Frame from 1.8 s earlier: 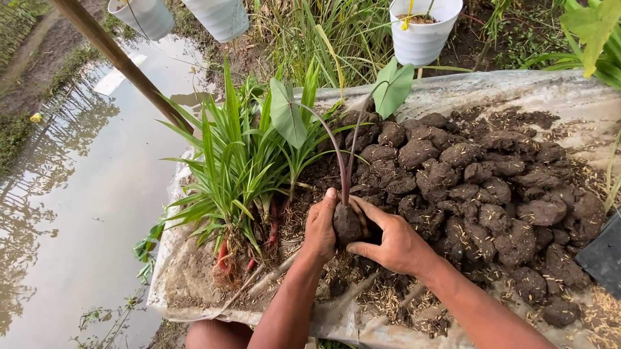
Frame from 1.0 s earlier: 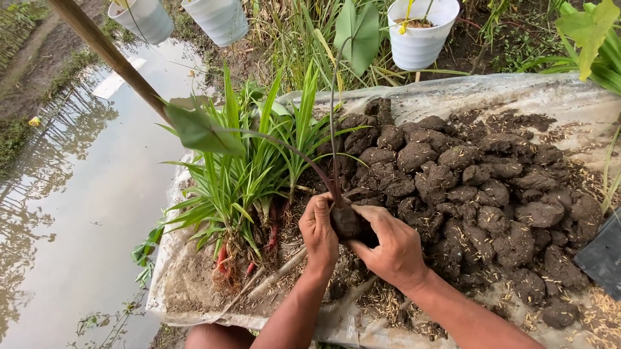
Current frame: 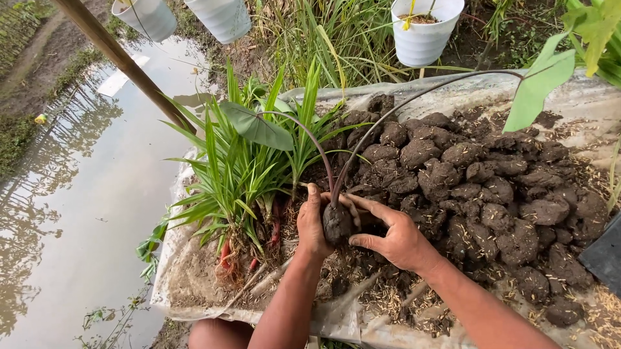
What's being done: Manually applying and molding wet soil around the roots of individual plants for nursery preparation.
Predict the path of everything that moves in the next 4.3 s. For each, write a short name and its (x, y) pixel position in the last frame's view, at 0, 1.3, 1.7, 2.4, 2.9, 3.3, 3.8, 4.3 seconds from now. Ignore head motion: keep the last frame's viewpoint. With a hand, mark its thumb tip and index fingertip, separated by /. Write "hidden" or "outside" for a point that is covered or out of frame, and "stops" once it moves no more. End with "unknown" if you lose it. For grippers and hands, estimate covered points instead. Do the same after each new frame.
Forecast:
purple-stemmed taro seedling with mud ball: (337, 221) (345, 227) (345, 224) (342, 225) (342, 225) (345, 224) (351, 224) (353, 226)
left hand: (308, 184)/(347, 204) (342, 190)/(361, 213) (335, 189)/(351, 211) (332, 186)/(354, 212) (330, 190)/(349, 218) (327, 193)/(349, 208) (334, 200)/(356, 210) (337, 197)/(354, 216)
right hand: (345, 244)/(348, 200) (341, 242)/(346, 203) (343, 246)/(351, 201) (350, 249)/(351, 201) (342, 255)/(348, 198) (344, 251)/(348, 200) (345, 244)/(345, 198) (352, 228)/(343, 202)

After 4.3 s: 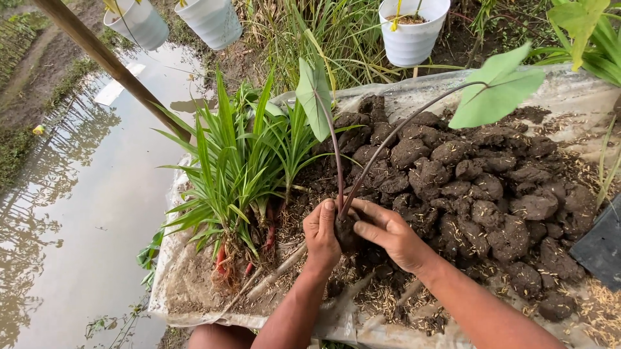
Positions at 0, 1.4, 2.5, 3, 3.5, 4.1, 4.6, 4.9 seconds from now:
purple-stemmed taro seedling with mud ball: (346, 227) (361, 211) (386, 259) (378, 295) (384, 309) (388, 294) (396, 282) (387, 283)
left hand: (330, 198)/(348, 216) (341, 204)/(327, 175) (361, 231)/(383, 219) (365, 262)/(374, 242) (372, 277)/(377, 251) (369, 262)/(382, 241) (363, 248)/(387, 231) (355, 251)/(376, 227)
right hand: (345, 229)/(336, 203) (373, 201)/(348, 185) (400, 230)/(367, 247) (381, 296)/(356, 253) (384, 302)/(354, 262) (403, 266)/(374, 291) (420, 254)/(381, 262) (415, 257)/(373, 259)

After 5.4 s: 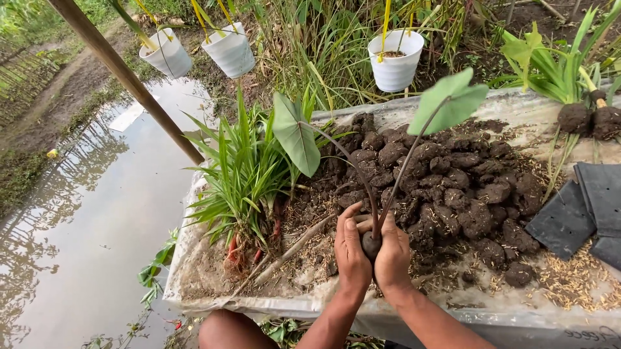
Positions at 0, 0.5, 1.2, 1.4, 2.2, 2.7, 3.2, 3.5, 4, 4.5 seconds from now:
purple-stemmed taro seedling with mud ball: (372, 244) (366, 251) (375, 249) (376, 249) (363, 245) (373, 243) (354, 233) (338, 229) (345, 238) (350, 237)
left hand: (350, 222)/(362, 204) (335, 218)/(361, 206) (354, 231)/(368, 218) (354, 230)/(366, 217) (354, 227)/(359, 210) (350, 222)/(365, 202) (335, 227)/(352, 218) (308, 236)/(327, 216) (319, 207)/(352, 222) (325, 207)/(351, 217)
right hand: (388, 218)/(356, 228) (387, 226)/(353, 237) (378, 226)/(370, 199) (374, 229)/(367, 200) (362, 245)/(352, 204) (392, 218)/(363, 235) (388, 230)/(363, 193) (377, 204)/(348, 195) (356, 264)/(347, 212) (357, 267)/(352, 215)

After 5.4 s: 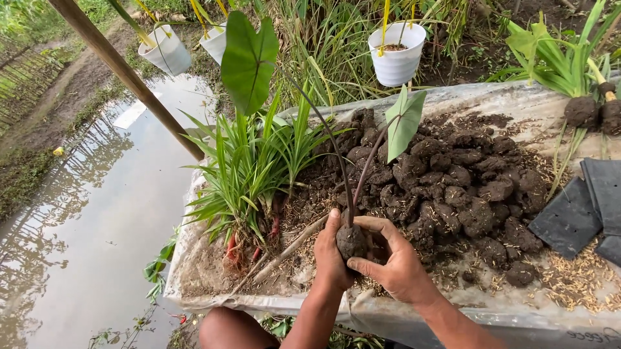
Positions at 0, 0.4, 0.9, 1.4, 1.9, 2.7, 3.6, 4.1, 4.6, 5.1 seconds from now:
purple-stemmed taro seedling with mud ball: (351, 241) (352, 244) (356, 236) (365, 235) (371, 240) (364, 237) (360, 244) (361, 242) (372, 234) (364, 219)
left hand: (330, 213)/(353, 225) (337, 211)/(358, 222) (329, 215)/(359, 226) (343, 226)/(321, 203) (350, 226)/(351, 199) (351, 225)/(371, 220) (340, 220)/(348, 211) (343, 222)/(330, 198) (363, 218)/(350, 194) (331, 196)/(350, 175)
right hand: (350, 267)/(352, 225) (352, 262)/(353, 228) (367, 236)/(346, 214) (369, 221)/(343, 217) (376, 218)/(355, 230) (378, 220)/(370, 188) (371, 214)/(338, 205) (364, 230)/(345, 233) (373, 219)/(355, 229) (377, 190)/(352, 209)

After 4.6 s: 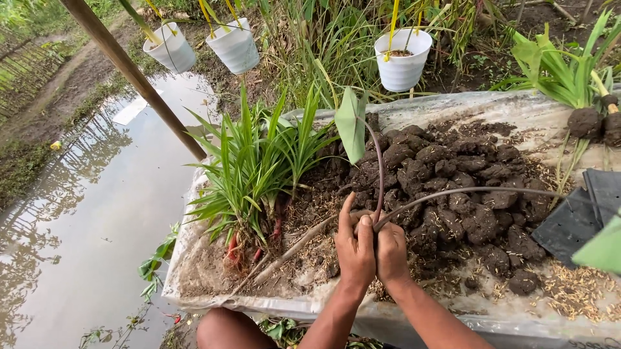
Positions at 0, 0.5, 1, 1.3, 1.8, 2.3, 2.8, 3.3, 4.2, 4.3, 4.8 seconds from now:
purple-stemmed taro seedling with mud ball: (375, 236) (360, 216) (372, 186) (399, 133) (540, 122) (555, 132) (555, 135) (594, 98) outside outside outside
left hand: (366, 220)/(353, 195) (335, 196)/(353, 177) (328, 174)/(340, 165) (320, 173)/(330, 165) (327, 173)/(328, 167) (324, 172)/(322, 165) (325, 173)/(323, 167) (325, 176)/(324, 170) (334, 182)/(332, 175) stops
right hand: (376, 221)/(356, 230) (380, 192)/(355, 210) (410, 168)/(370, 186) (415, 156)/(416, 134) (547, 142)/(563, 115) (553, 150)/(578, 128) (557, 151)/(588, 136) (598, 112)/outside outside outside (606, 133)/outside

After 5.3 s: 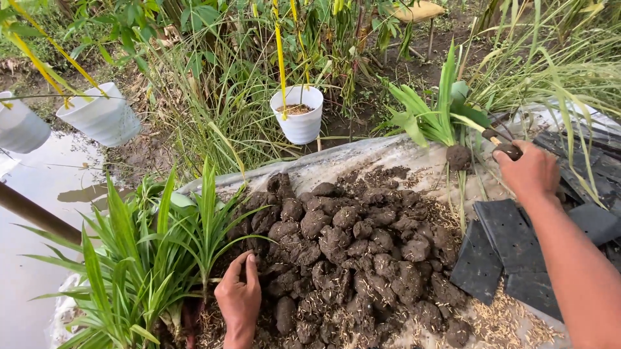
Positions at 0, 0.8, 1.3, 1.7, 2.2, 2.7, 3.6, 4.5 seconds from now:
pale-stemmed seedling with mud ball: (507, 151) (517, 163) (518, 177) (518, 177) hidden hidden hidden hidden
long-leaved seedling with mud ball: (457, 152) (457, 152) (453, 151) (474, 139) (491, 166) (396, 130) hidden hidden
left hand: (252, 260)/(248, 253) (254, 260)/(250, 251) (253, 260)/(249, 252) (254, 261)/(250, 253) (250, 258)/(246, 251) (250, 259)/(245, 251) (159, 328)/(127, 330) (136, 334)/(131, 329)
right hand: (499, 156)/(514, 147) (509, 178)/(532, 173) (446, 155)/(465, 150) (468, 148)/(482, 131) (492, 183)/(501, 161) (388, 217)/(386, 203) (302, 301)/(286, 297) (298, 310)/(283, 303)

